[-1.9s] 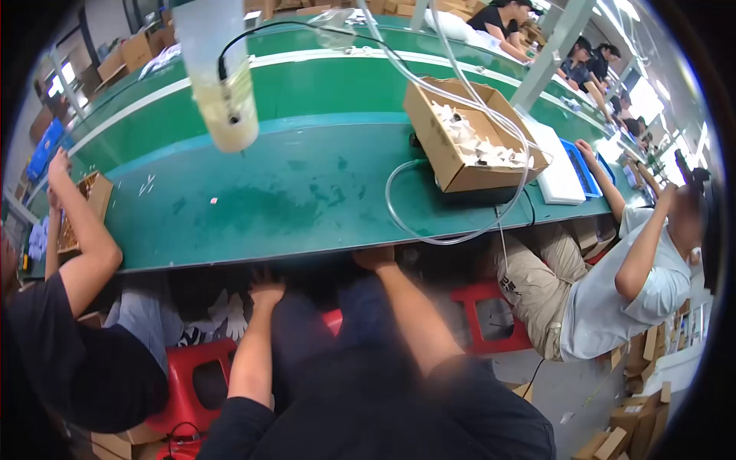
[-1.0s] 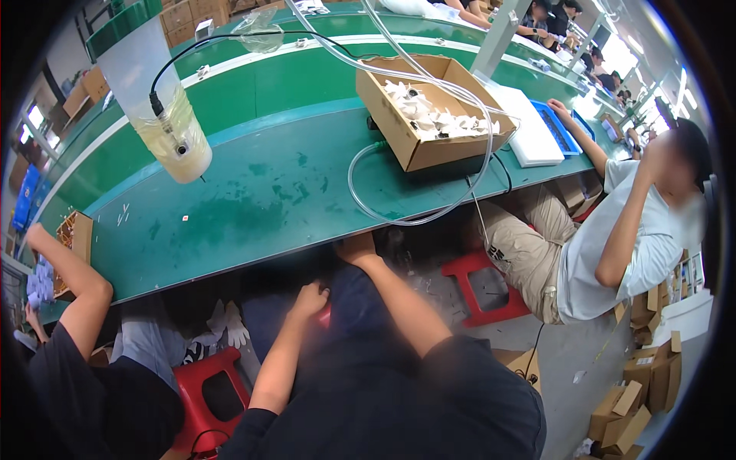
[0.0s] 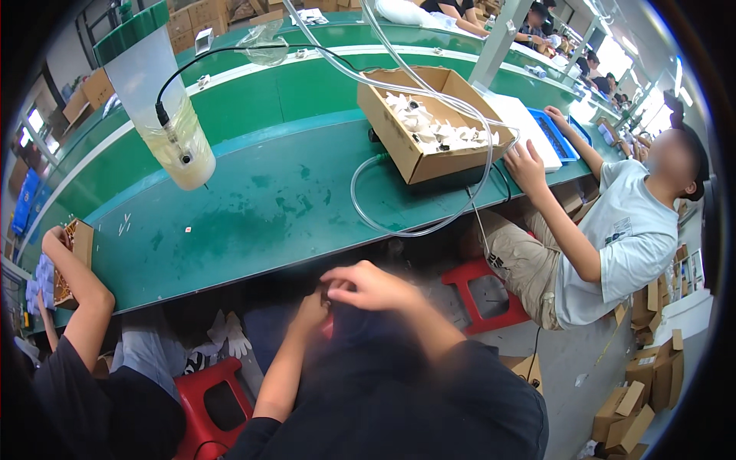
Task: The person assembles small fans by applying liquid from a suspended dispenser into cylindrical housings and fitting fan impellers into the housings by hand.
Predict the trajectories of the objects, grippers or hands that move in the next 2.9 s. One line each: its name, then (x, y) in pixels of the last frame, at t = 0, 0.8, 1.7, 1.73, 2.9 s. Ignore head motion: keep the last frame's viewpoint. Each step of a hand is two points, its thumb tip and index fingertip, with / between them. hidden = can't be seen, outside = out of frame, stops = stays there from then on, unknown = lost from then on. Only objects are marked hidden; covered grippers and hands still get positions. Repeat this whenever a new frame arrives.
white plastic fan impeller: hidden (417, 100) (415, 88) (414, 89) (343, 234)
right hand: (336, 294)/(326, 279) (424, 98)/(424, 94) (411, 94)/(413, 77) (410, 96)/(411, 77) (356, 239)/(339, 214)

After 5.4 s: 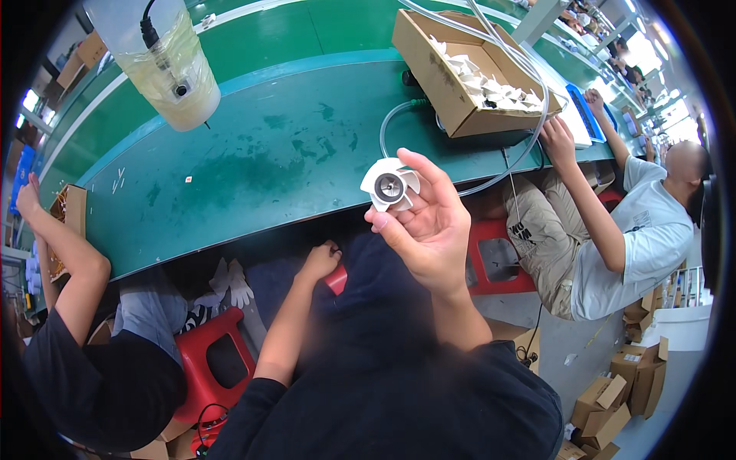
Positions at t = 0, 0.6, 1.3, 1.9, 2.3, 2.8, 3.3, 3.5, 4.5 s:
white plastic fan impeller: (390, 186) (405, 190) (410, 171) (418, 171) (420, 173) (423, 176) (428, 172) (475, 95) (490, 66)
right hand: (376, 217)/(400, 148) (415, 204)/(392, 161) (448, 164)/(379, 157) (458, 167)/(385, 153) (458, 167)/(383, 156) (465, 171)/(386, 156) (477, 175)/(401, 147) (479, 108)/(476, 76) (473, 50)/(475, 44)

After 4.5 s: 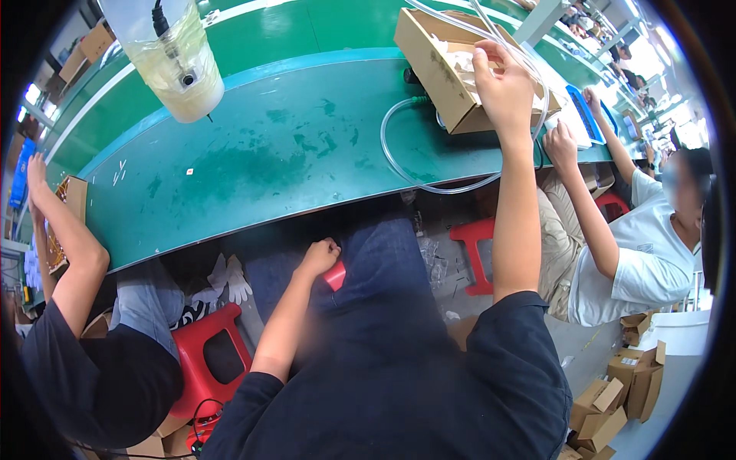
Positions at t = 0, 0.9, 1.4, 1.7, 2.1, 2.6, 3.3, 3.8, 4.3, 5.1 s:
right hand: (476, 50)/(477, 44) (473, 84)/(471, 78) (469, 90)/(472, 86) (469, 91)/(472, 88) (469, 95)/(473, 89) (478, 105)/(476, 88) (479, 109)/(475, 88) (482, 108)/(476, 85) (483, 111)/(477, 83) (483, 111)/(481, 80)

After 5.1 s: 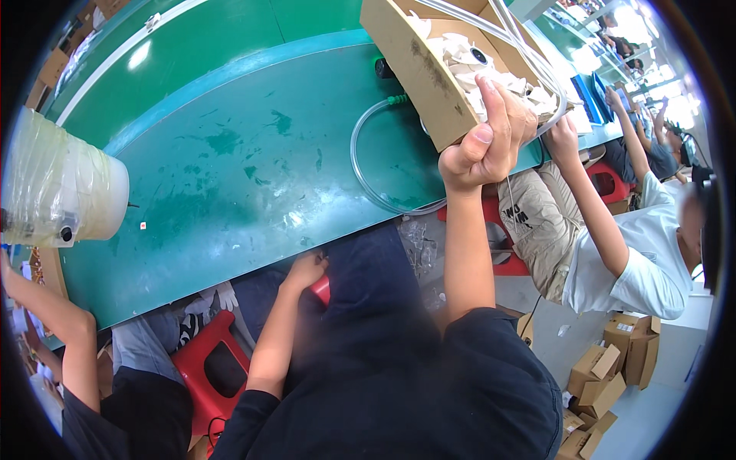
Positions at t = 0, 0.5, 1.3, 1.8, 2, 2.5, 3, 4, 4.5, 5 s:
right hand: (485, 128)/(482, 80) (482, 128)/(503, 80) (480, 128)/(503, 81) (479, 128)/(502, 80) (478, 129)/(501, 83) (479, 128)/(482, 81) (478, 126)/(480, 90) unknown

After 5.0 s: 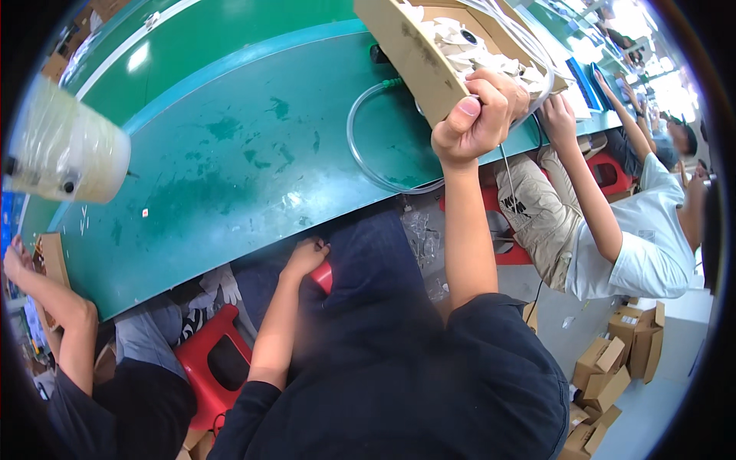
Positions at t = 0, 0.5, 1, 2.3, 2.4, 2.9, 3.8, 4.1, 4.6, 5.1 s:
left hand: (326, 247)/(321, 246) (343, 226)/(331, 208) (382, 235)/(370, 216) (412, 256)/(405, 258) (407, 262)/(410, 254) (422, 287)/(411, 282) (260, 254)/(237, 249) (256, 255)/(234, 250) (260, 254)/(234, 247) (260, 251)/(234, 239)
right hand: (466, 95)/(469, 86) (475, 80)/(475, 72) (477, 83)/(472, 68) (473, 85)/(471, 69) (474, 85)/(473, 70) (472, 86)/(474, 71) (480, 94)/(477, 78) (472, 94)/(472, 78) (465, 95)/(465, 83) (454, 47)/(445, 34)

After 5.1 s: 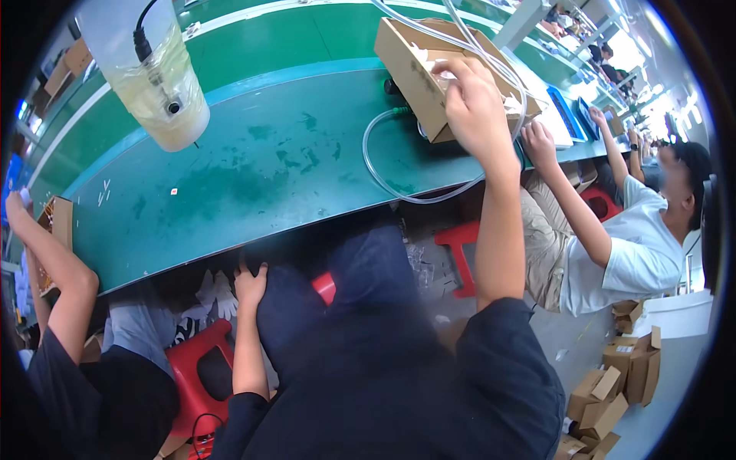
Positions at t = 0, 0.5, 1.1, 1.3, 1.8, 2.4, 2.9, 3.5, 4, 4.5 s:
white plastic fan impeller: hidden (433, 64) (431, 46) (432, 44) (425, 38) (435, 51) (438, 50) (441, 65) stops
right hand: (451, 80)/(445, 71) (428, 75)/(424, 57) (431, 57)/(440, 49) (429, 57)/(441, 49) (428, 49)/(436, 37) (423, 50)/(439, 51) (429, 49)/(435, 48) (440, 38)/(446, 40) (430, 62)/(433, 56) (425, 69)/(431, 59)

